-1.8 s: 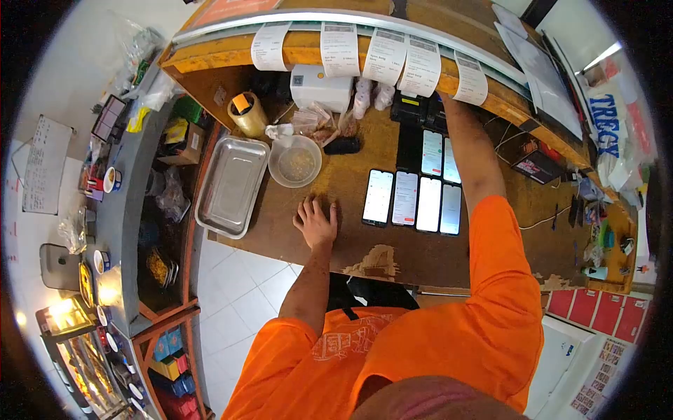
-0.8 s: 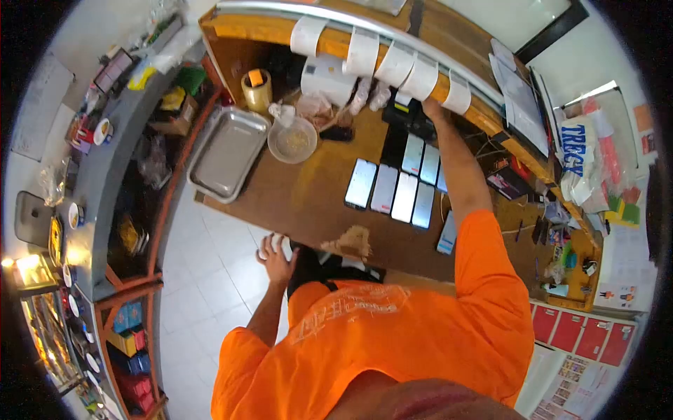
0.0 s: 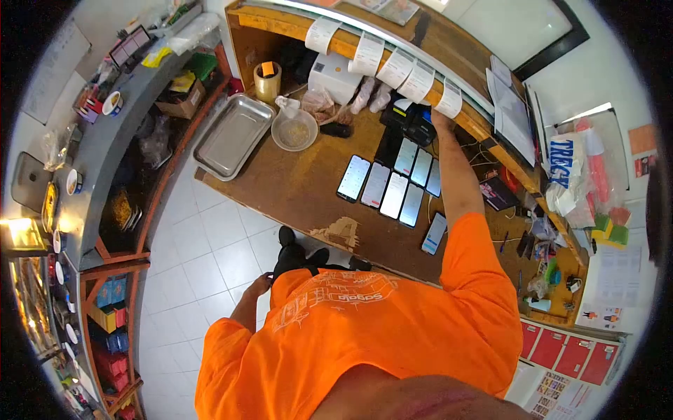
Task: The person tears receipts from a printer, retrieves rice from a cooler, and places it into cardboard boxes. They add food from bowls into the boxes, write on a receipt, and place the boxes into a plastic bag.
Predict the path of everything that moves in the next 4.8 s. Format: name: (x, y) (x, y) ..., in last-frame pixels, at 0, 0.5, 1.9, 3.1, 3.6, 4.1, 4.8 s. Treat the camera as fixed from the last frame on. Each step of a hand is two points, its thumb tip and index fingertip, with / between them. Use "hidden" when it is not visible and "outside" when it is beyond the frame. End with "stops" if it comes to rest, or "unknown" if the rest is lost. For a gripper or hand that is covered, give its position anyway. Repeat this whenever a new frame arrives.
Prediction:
white printed receipt: hidden (414, 112) (303, 37) (303, 28) stops
left hand: (274, 281)/(274, 275) (277, 262)/(272, 256) (269, 61)/(268, 47) (294, 20)/(298, 1) (229, 136)/(224, 127) (223, 221)/(217, 218) (204, 251)/(198, 248)
right hand: (430, 100)/(440, 94) (425, 116)/(424, 114) (299, 19)/(303, 11) (411, 170)/(423, 172) (412, 126)/(425, 116) (407, 98)/(419, 88) (408, 104)/(421, 95)

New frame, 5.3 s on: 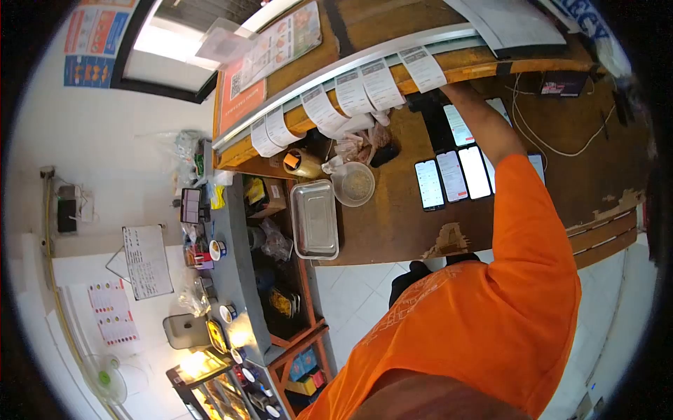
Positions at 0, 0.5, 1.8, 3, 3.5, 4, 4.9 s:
long curled receipt: hidden (417, 159) (214, 386) hidden (229, 377) (231, 386) (227, 378)
white order slip: hidden hidden (197, 419) hidden hidden (196, 417) outside
left hand: (361, 319)/(356, 320) (366, 331)/(363, 331) outside unknown
right hand: (419, 79)/(419, 59) (417, 169)/(408, 156) (208, 387)/(206, 386) unknown

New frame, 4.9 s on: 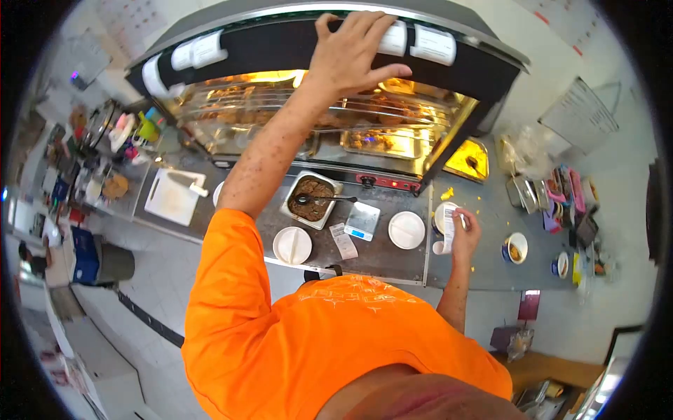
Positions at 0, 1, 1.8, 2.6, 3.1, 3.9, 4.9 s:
long curled receipt: (446, 228) (164, 76) hidden (155, 67) hidden hidden hidden
white lidded bowl: (292, 245) (292, 245) (292, 245) (292, 245) (292, 245) (256, 216) (256, 197)
left hand: (409, 76)/(393, 16) (137, 80)/(141, 65) (174, 65)/(177, 47) (375, 50)/(370, 19) (254, 103)/(246, 74) (248, 223)/(248, 224) (338, 240)/(345, 241)
right hand: (453, 214)/(456, 210) (155, 64)/(160, 54) (178, 59)/(181, 43) (416, 43)/(416, 22) (340, 114)/(347, 94) (323, 226)/(328, 223) (350, 248)/(352, 245)

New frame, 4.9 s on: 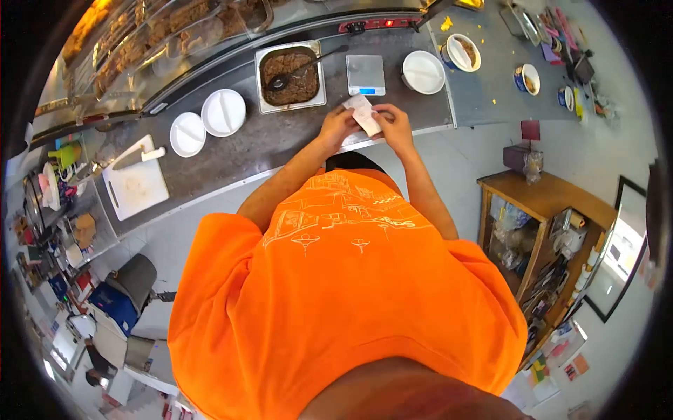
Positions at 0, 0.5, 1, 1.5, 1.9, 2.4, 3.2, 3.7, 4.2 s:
receipt with dark header: (363, 114) (358, 91) (267, 124) (131, 296) (115, 305) (132, 328) (122, 331) stops
left hand: (352, 110)/(357, 107) (341, 102)/(309, 60) (289, 152)/(248, 100) (158, 292)/(120, 288) (127, 305)/(111, 307) (127, 326)/(126, 329) (118, 329)/(121, 332) stops
right hand: (373, 115)/(372, 110) (382, 105)/(379, 96) (307, 131)/(304, 122) (148, 275)/(145, 273) (110, 281)/(109, 277) (88, 297)/(86, 292) (81, 324)/(80, 323) (87, 334)/(88, 334) (87, 333)/(89, 334)

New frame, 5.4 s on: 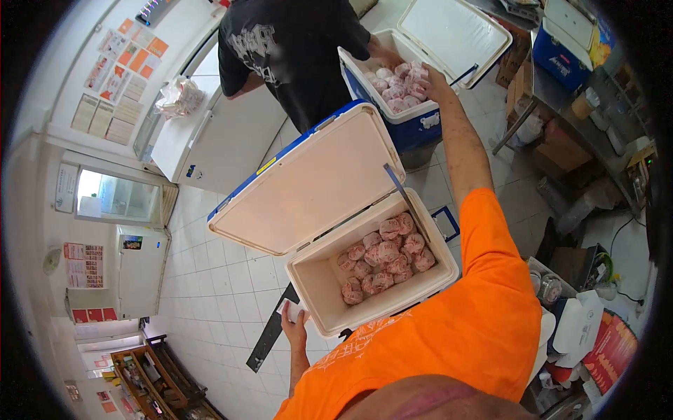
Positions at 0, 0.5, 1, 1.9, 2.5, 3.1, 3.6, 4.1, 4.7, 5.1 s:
receipt with dark header: (290, 310) (309, 285) (362, 187) hidden hidden hidden outside outside stops
white rice ball: hidden hidden (365, 151) (344, 343) outside outside outside stops
white rice ball: hidden hidden (404, 102) (375, 395) outside stops
white paper rice wrapper: hidden hidden (365, 152) (344, 347) outside outside outside stops
left hand: (302, 311)/(290, 301) (321, 290)/(324, 281) (372, 194)/(357, 173) (330, 339)/(354, 338) outside outside outside stops
right hand: (421, 63)/(422, 68) (448, 64)/(436, 72) (434, 85)/(416, 83) (391, 383)/(388, 372) outside outside outside outside outside outside

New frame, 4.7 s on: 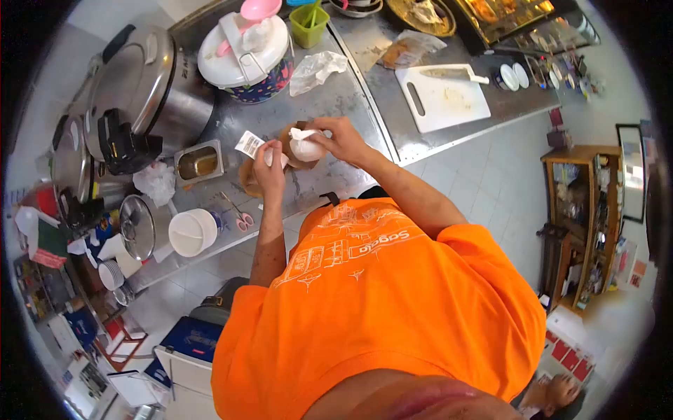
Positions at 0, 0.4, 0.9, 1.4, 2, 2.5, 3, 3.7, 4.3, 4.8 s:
receipt with dark header: (256, 148) (270, 136) (268, 128) (239, 115) (243, 134) (312, 105) (255, 165) (202, 197) (211, 180) (205, 208)
white rice ball: (306, 148) (305, 141) (300, 142) (303, 133) (303, 133) hidden hidden hidden hidden hidden
white rice ball: (354, 158) (354, 158) (354, 158) (354, 158) (356, 149) (358, 106) (301, 150) (218, 199) (228, 187) (239, 177)
white paper rice wrapper: (304, 142) (305, 134) (299, 138) (291, 104) (328, 64) stops
left hand: (280, 143)/(281, 142) (291, 140)/(288, 141) (285, 135)/(281, 137) (268, 121)/(264, 114) (267, 140)/(269, 130) (330, 116)/(336, 107) (279, 162)/(271, 148) (232, 196)/(217, 176) (247, 188)/(223, 165) (226, 206)/(208, 192)
right hand: (314, 137)/(308, 128) (303, 120)/(304, 119) (307, 126)/(306, 126) (307, 100)/(297, 86) (349, 163)/(348, 136) (349, 132)/(353, 89) (306, 159)/(294, 128) (231, 173)/(229, 166) (247, 160)/(247, 156) (251, 158)/(251, 157)

